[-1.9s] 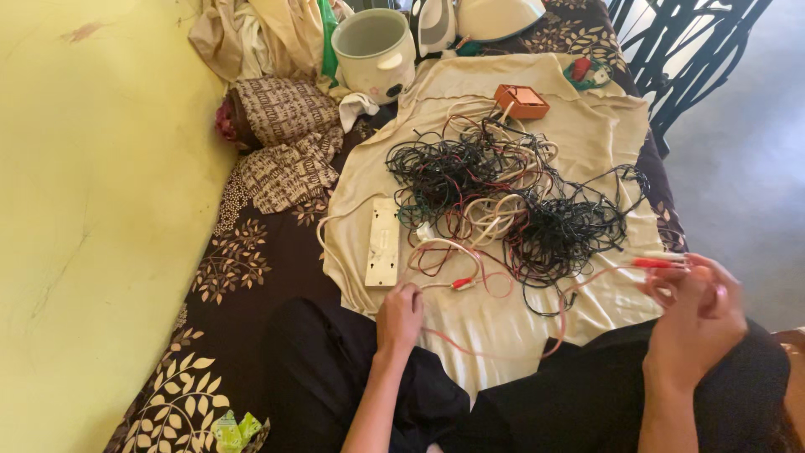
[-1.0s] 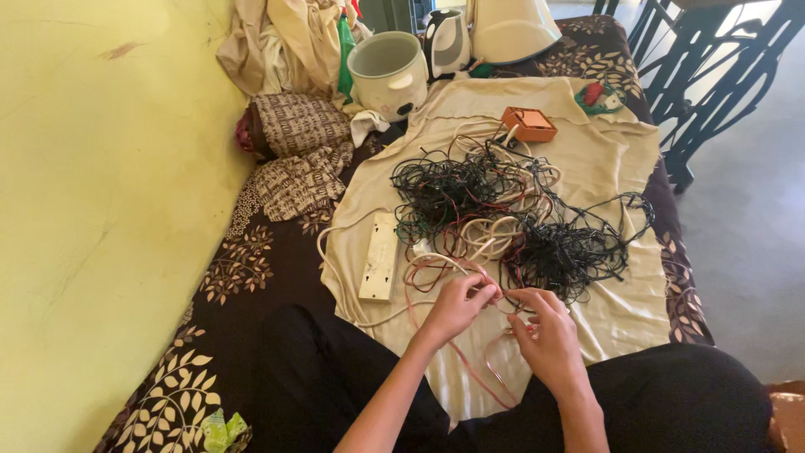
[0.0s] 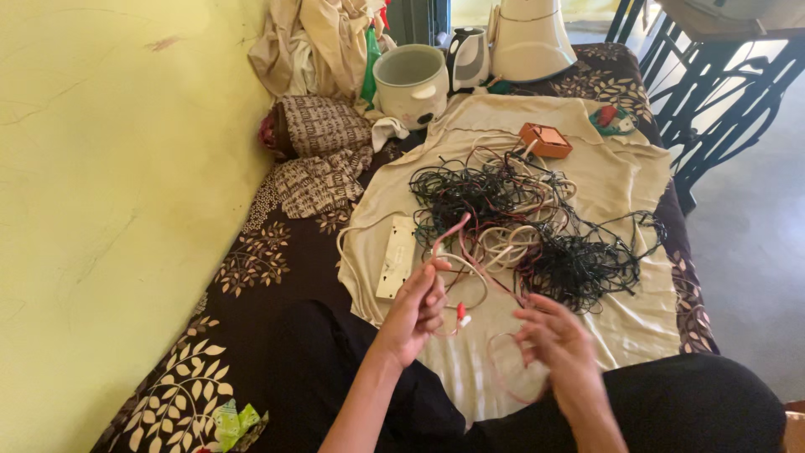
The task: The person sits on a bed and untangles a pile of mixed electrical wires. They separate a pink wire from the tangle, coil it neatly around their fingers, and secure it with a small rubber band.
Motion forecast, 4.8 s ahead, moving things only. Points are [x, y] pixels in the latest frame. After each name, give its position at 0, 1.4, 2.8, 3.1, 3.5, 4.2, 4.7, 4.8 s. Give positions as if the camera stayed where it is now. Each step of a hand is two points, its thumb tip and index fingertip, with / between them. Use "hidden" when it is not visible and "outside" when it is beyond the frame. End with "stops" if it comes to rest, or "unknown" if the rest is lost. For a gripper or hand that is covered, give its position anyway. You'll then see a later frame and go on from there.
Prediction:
pink audio cable with red and white plugs: [472, 271] [493, 320] [475, 354] [496, 369] [495, 391] [496, 379] [498, 384] [499, 384]
left hand: [427, 268]/[445, 269] [456, 338]/[464, 359] [394, 343]/[395, 320] [409, 352]/[422, 340] [400, 358]/[422, 354] [442, 403]/[453, 385] [450, 419]/[463, 402] [449, 417]/[461, 398]
right hand: [530, 324]/[533, 298] [519, 324]/[502, 292] [496, 374]/[488, 364] [453, 424]/[449, 409] [452, 433]/[456, 422] [455, 429]/[457, 422] [461, 417]/[461, 410] [461, 413]/[460, 407]

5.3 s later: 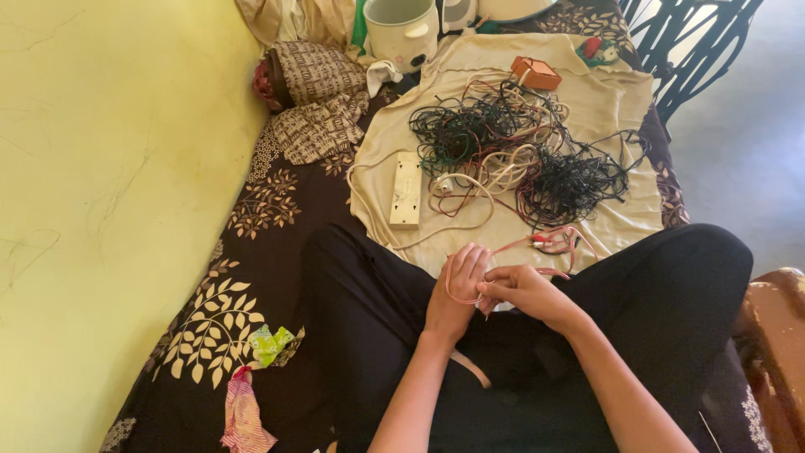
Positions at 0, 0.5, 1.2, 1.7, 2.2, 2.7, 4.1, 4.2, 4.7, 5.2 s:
pink audio cable with red and white plugs: [516, 255] [517, 247] [517, 252] [505, 252] [498, 253] [504, 247] [488, 252] [488, 252] [501, 256] [494, 269]
left hand: [483, 282]/[484, 250] [481, 298]/[497, 274] [478, 267]/[474, 267] [465, 253]/[466, 252] [462, 252]/[464, 259] [492, 274]/[472, 261] [359, 231]/[368, 220] [363, 230]/[374, 220] [434, 214]/[457, 219] [431, 212]/[451, 222]
right hand: [483, 287]/[479, 294] [521, 251]/[520, 242] [489, 263]/[491, 257] [492, 261]/[494, 253] [496, 254]/[488, 260] [516, 241]/[512, 240] [523, 250]/[530, 245] [523, 252]/[530, 248] [476, 271]/[493, 229] [491, 267]/[493, 272]

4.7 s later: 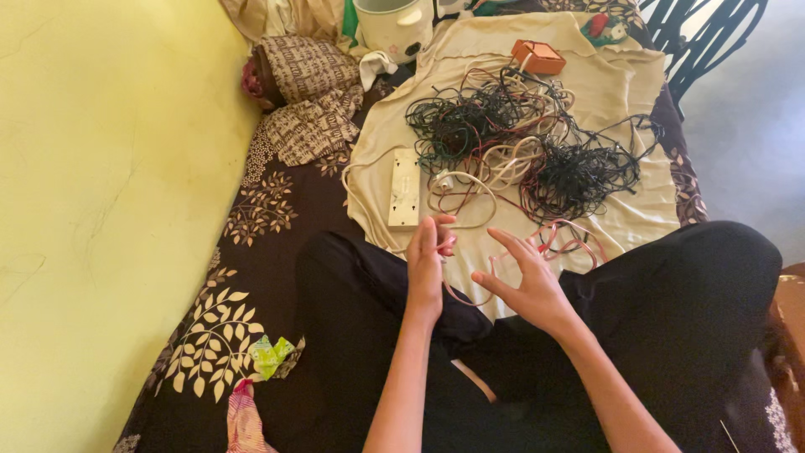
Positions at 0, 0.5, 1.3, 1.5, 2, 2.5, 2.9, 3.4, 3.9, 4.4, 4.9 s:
pink audio cable with red and white plugs: [501, 260] [494, 274] [495, 331] [504, 314] [482, 298] [457, 314] [483, 322] [482, 305] [504, 271] [514, 264] [493, 272]
left hand: [427, 219]/[452, 221] [423, 217]/[445, 226] [361, 222]/[411, 224] [333, 229]/[389, 213] [336, 228]/[394, 208] [364, 223]/[424, 200] [438, 230]/[431, 211] [397, 224]/[402, 212] [386, 219]/[455, 212] [403, 226]/[466, 208] [334, 228]/[396, 167]
right hand: [475, 278]/[491, 231] [491, 272]/[493, 277] [507, 322]/[504, 311] [509, 285]/[515, 288] [460, 320]/[454, 267] [460, 311]/[456, 302] [477, 323]/[468, 333] [476, 309]/[466, 308] [514, 268]/[503, 262] [525, 260]/[521, 246] [506, 291]/[489, 291]

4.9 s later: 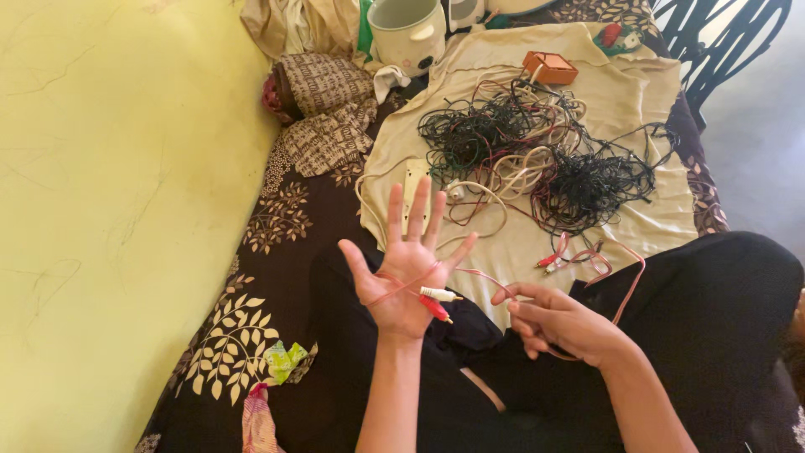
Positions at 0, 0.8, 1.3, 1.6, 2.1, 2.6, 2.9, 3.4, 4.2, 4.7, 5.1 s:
pink audio cable with red and white plugs: [497, 284] [477, 313] [511, 298] [515, 325] [507, 332] [497, 310] [477, 299] [474, 315] [468, 310] [456, 302] [428, 289]
left hand: [338, 240]/[399, 180] [405, 249]/[428, 186] [485, 301]/[454, 199] [528, 346]/[508, 232] [524, 306]/[481, 222] [465, 245]/[468, 216] [435, 243]/[484, 217] [447, 248]/[484, 230] [412, 252]/[498, 223] [388, 255]/[466, 215] [347, 275]/[390, 228]
right hand: [511, 303]/[494, 303] [493, 351]/[485, 335] [529, 301]/[507, 324] [530, 335]/[515, 327] [530, 351]/[519, 350] [519, 321]/[513, 333] [517, 320]/[514, 322] [519, 353]/[496, 340] [530, 303]/[528, 302] [532, 312]/[530, 303] [536, 308]/[534, 299]

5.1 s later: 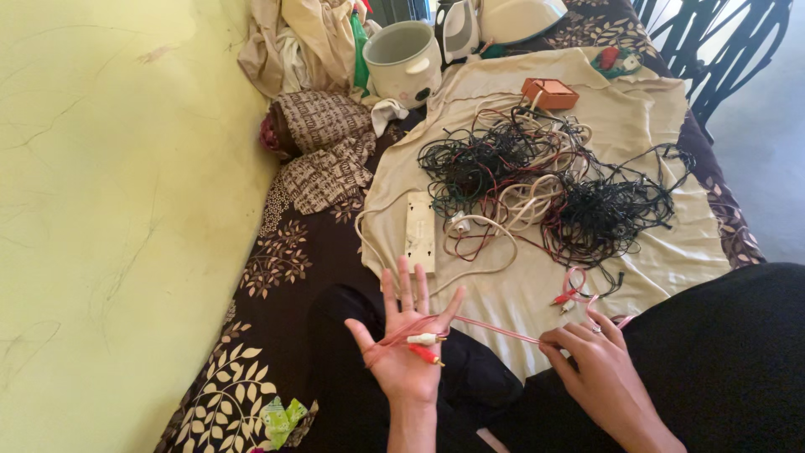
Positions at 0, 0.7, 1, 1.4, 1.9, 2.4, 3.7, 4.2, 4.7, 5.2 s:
pink audio cable with red and white plugs: [428, 330] [460, 344] [502, 358] [502, 365] [468, 358] [447, 364] [447, 366] [456, 362] [465, 358] [416, 357]
left hand: [341, 318]/[385, 266] [450, 338]/[414, 251] [541, 399]/[476, 266] [527, 358]/[455, 262] [438, 301]/[415, 260] [387, 317]/[477, 277] [500, 407]/[438, 255] [496, 336]/[451, 258] [460, 308]/[490, 285] [379, 294]/[439, 272]
right hand: [544, 346]/[541, 335] [532, 355]/[536, 344] [551, 351]/[552, 340] [536, 390]/[523, 370] [516, 388]/[497, 381] [522, 354]/[520, 342] [529, 375]/[492, 349] [480, 413]/[459, 367] [481, 383]/[479, 356] [473, 412]/[468, 394]

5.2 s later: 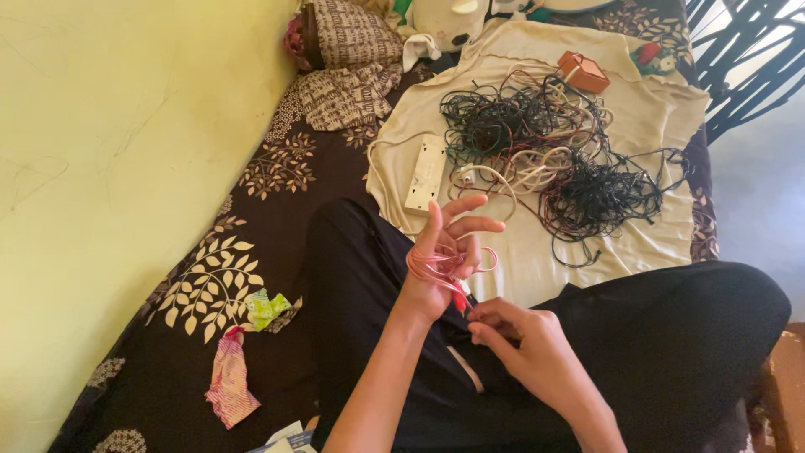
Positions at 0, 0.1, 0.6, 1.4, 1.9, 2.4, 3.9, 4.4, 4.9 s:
pink audio cable with red and white plugs: [440, 271] [441, 265] [432, 292] [449, 276] [459, 278] [465, 282] [450, 276] [448, 281] [441, 276]
left hand: [427, 204]/[483, 200] [409, 202]/[477, 192] [386, 260]/[470, 192] [396, 210]/[471, 180] [413, 220]/[487, 195] [417, 221]/[504, 197] [415, 212]/[476, 244] [421, 215]/[478, 255] [419, 213]/[451, 262]
right hand: [476, 329]/[472, 315] [492, 332]/[483, 325] [542, 297]/[534, 289] [494, 280]/[475, 270] [502, 286]/[484, 286] [498, 296]/[481, 283] [519, 274]/[485, 280] [503, 283]/[489, 285] [508, 274]/[489, 280]

